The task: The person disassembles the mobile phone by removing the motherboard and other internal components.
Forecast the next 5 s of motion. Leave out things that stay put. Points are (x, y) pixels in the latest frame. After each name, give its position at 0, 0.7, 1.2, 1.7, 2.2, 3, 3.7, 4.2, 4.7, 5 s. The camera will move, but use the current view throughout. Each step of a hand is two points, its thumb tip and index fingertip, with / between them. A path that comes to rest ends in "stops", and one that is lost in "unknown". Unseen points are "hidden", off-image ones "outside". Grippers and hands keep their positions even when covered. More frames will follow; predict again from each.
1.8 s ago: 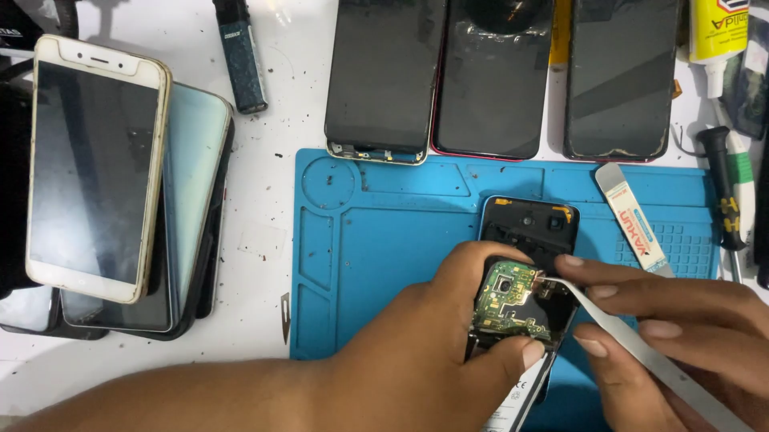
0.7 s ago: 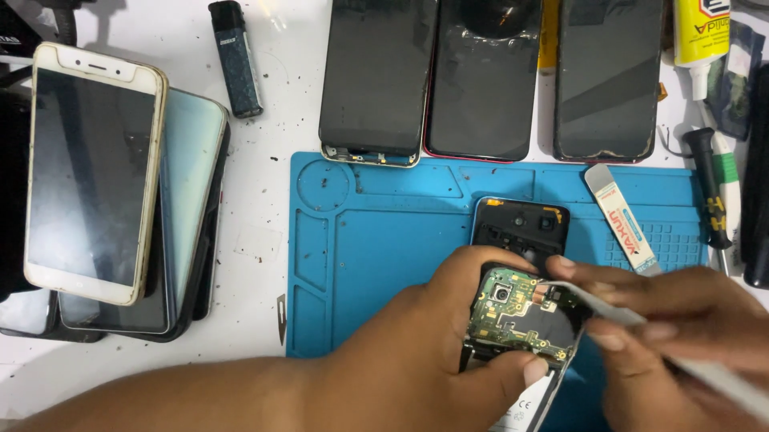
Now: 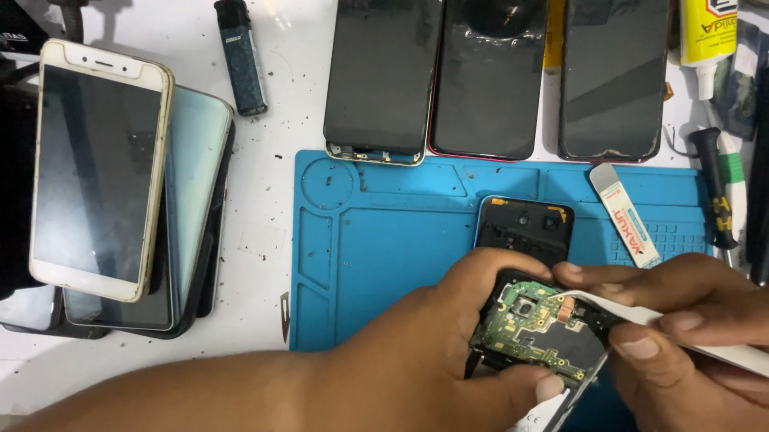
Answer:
green motherboard: (541, 326) (530, 303) (527, 302) (525, 305) (529, 309) (513, 282) (550, 270) (547, 263) (542, 258) (539, 261)
opened Infinix phone body with battery: (529, 394) (508, 377) (503, 376) (500, 379) (502, 382) (488, 361) (484, 344) (462, 311) stops
curved metal tweezers: (679, 330) (712, 305) (687, 315) (687, 320) (686, 304) (647, 314) hidden hidden (677, 275) (690, 265)
small camera module with copper foil: (574, 311) (554, 284) (552, 286) (551, 288) (555, 293) (540, 268) hidden hidden hidden hidden
left hand: (549, 375)/(549, 280) (529, 349)/(541, 273) (529, 344)/(542, 272) (527, 347)/(543, 275) (528, 352)/(547, 277) (517, 319)/(519, 260) (488, 232)/(524, 243) (512, 263)/(507, 304) (508, 259)/(498, 297) (502, 255)/(513, 284)
right hand: (633, 328)/(686, 316) outside/(731, 255) (660, 302)/(708, 272) (638, 304)/(681, 296) (647, 305)/(676, 280) (559, 297)/(558, 267) (608, 282)/(625, 273) (647, 279)/(641, 254) (719, 265)/(701, 246) (654, 276)/(689, 240)

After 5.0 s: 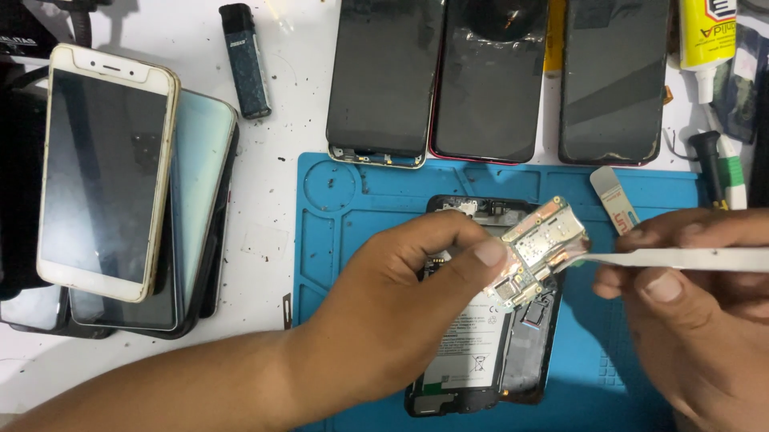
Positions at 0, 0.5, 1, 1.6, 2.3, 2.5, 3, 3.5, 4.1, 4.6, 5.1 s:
green motherboard: (533, 252) (529, 253) (529, 245) (526, 243) (520, 253) (525, 250) (528, 246) (547, 250) (566, 297) (552, 325) (549, 329)
opened Infinix phone body with battery: (464, 308) (464, 308) (464, 308) (464, 308) (464, 308) (464, 308) (464, 308) (464, 308) (475, 337) (474, 342) (474, 351)
curved metal tweezers: (685, 258) (685, 292) (674, 277) (670, 305) (678, 285) (676, 272) (675, 269) (670, 279) (664, 290) (626, 321) (631, 316)
left hand: (497, 246)/(509, 275) (488, 239)/(510, 272) (484, 233)/(497, 276) (479, 231)/(499, 270) (482, 234)/(498, 272) (487, 238)/(485, 285) (486, 233)/(504, 271) (495, 242)/(521, 264) (518, 287)/(520, 324) (536, 322)/(494, 348) (533, 323)/(516, 354)
right hand: (650, 270)/(684, 233) (641, 281)/(689, 278) (629, 267)/(682, 263) (645, 297)/(695, 292) (622, 270)/(657, 258) (626, 274)/(662, 254) (643, 279)/(668, 252) (603, 290)/(592, 275) (591, 316)/(595, 327) (566, 333)/(556, 346) (559, 331)/(557, 346)

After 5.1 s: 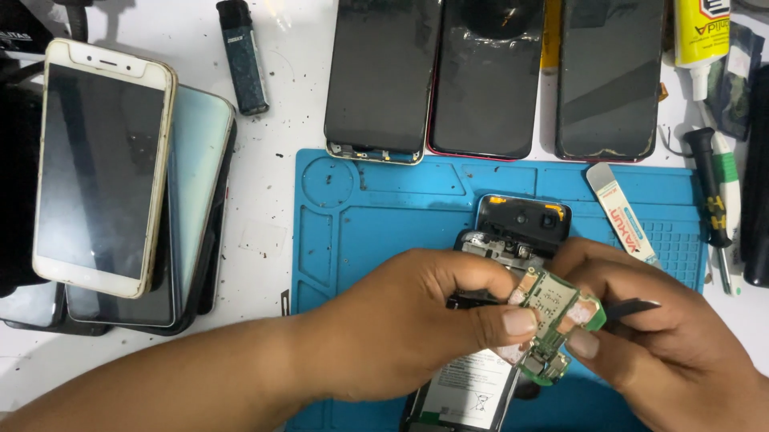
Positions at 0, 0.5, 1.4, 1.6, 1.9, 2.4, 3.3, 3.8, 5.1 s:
green motherboard: (549, 322) (538, 306) (537, 301) (538, 303) (539, 301) (539, 301) (546, 285) (561, 283) (537, 319)
opened Infinix phone body with battery: (476, 342) (476, 345) (479, 340) (480, 340) (480, 339) (485, 343) (500, 339) (458, 301) (405, 236)
curved metal tweezers: (630, 308) (636, 337) (619, 325) (620, 327) (623, 312) (619, 310) (663, 328) hidden (691, 421)
small camera module with copper foil: hidden hidden hidden hidden hidden hidden hidden (573, 286) (533, 330)
left hand: (533, 314)/(517, 346) (523, 300)/(524, 323) (525, 295)/(517, 320) (525, 298)/(508, 327) (525, 296)/(532, 313) (530, 295)/(516, 325) (529, 283)/(538, 297) (492, 252)/(519, 210) (512, 302)/(527, 197)
right hand: (558, 324)/(556, 339) (568, 318)/(564, 308) (564, 306)/(559, 301) (564, 307)/(563, 304) (563, 302)/(562, 308) (566, 299)/(565, 307) (577, 376)/(584, 257) (602, 317)/(621, 302) (581, 338)/(580, 283)

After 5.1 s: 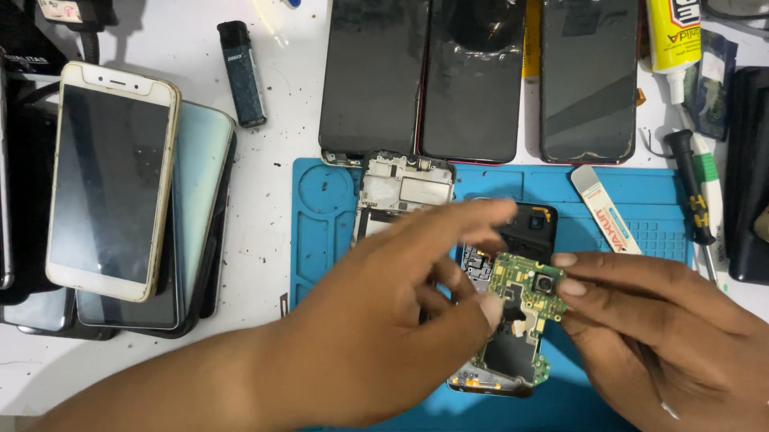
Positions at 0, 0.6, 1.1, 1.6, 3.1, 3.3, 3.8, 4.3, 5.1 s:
green motherboard: (521, 314) (489, 295) (478, 284) (445, 242) (453, 225) (455, 222) (499, 268) (500, 284) (508, 283)
curved metal tweezers: (667, 408) (609, 380) (567, 360) hidden (548, 241) stops
small camera module with copper foil: (518, 325) (509, 313) (503, 303) (469, 230) (478, 214) (480, 215) (522, 283) (527, 294) hidden
left hand: (492, 296)/(507, 199) (490, 307)/(480, 269) (483, 302)/(485, 255) (461, 238)/(465, 175) (445, 225)/(452, 163) (446, 228)/(442, 174) (473, 264)/(504, 211) (481, 274)/(503, 231) (475, 320)/(471, 345)
right hand: (567, 334)/(564, 280) (497, 359)/(524, 280) (511, 315)/(514, 282) (699, 214)/(669, 240) (533, 307)/(546, 229) (538, 299)/(557, 221) (527, 307)/(535, 252) (532, 302)/(533, 273) (523, 317)/(532, 295)

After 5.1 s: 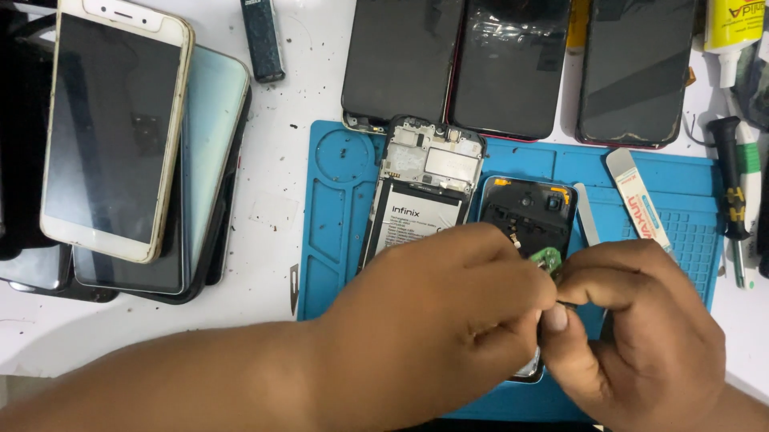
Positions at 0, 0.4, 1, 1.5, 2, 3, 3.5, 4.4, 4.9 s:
green motherboard: (544, 269) (557, 296) (545, 253) (447, 98) (394, 23) (370, 39) (368, 39) (480, 113) (495, 195)
small scalpel blade: (294, 289) (294, 289) (294, 289) hidden hidden (287, 257) (270, 267) hidden hidden
small camera module with copper foil: hidden hidden (567, 270) (469, 72) hidden hidden hidden (512, 96) (509, 180)
left hand: (511, 305)/(509, 331) (539, 332)/(544, 331) (522, 302)/(508, 330) (446, 98)/(421, 2) outside/(321, 4) (331, 12)/(328, 22) (347, 13)/(328, 20) (479, 138)/(484, 25) (487, 202)/(473, 183)
right hand: (554, 306)/(563, 283) (566, 316)/(560, 302) (581, 274)/(582, 241) (462, 365)/(462, 298) (331, 250)/(296, 258) (269, 394)/(251, 311) (261, 391)/(254, 316) outside/(401, 400) (653, 262)/(649, 231)

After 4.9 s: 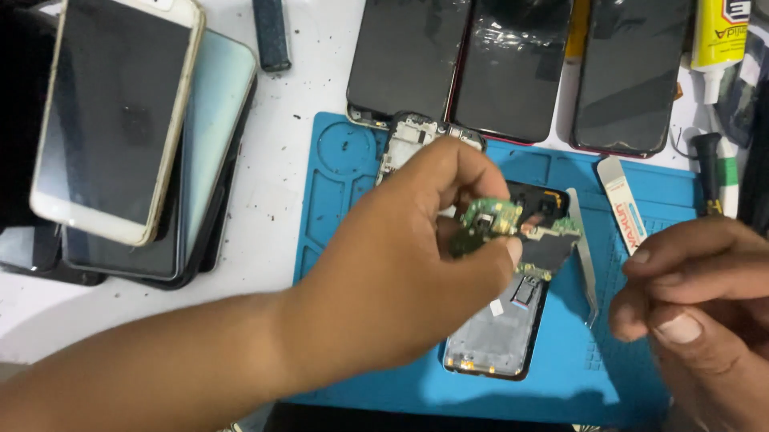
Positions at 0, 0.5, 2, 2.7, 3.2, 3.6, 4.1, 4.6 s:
green motherboard: (517, 235) (523, 250) (515, 265) (514, 253) stops
small scalpel blade: hidden hidden (538, 274) (560, 277) (588, 259) (613, 243) (596, 250) (611, 241)
small camera module with copper foil: (533, 221) (542, 234) (543, 263) (543, 263) (543, 263) (551, 271) (541, 280) (557, 274)
left hand: (508, 242)/(494, 221) (517, 254)/(500, 230) (510, 270)/(518, 249) (513, 262)/(515, 238) (519, 271)/(529, 201) (526, 272)/(533, 191) (522, 277)/(534, 187) (513, 271)/(532, 178)
right hand: (665, 306)/(663, 275) (719, 340)/(698, 295) (555, 351)/(539, 275) (570, 308)/(569, 295) (559, 312)/(567, 241) (561, 289)/(571, 259) (552, 321)/(557, 255) (568, 291)/(573, 256)

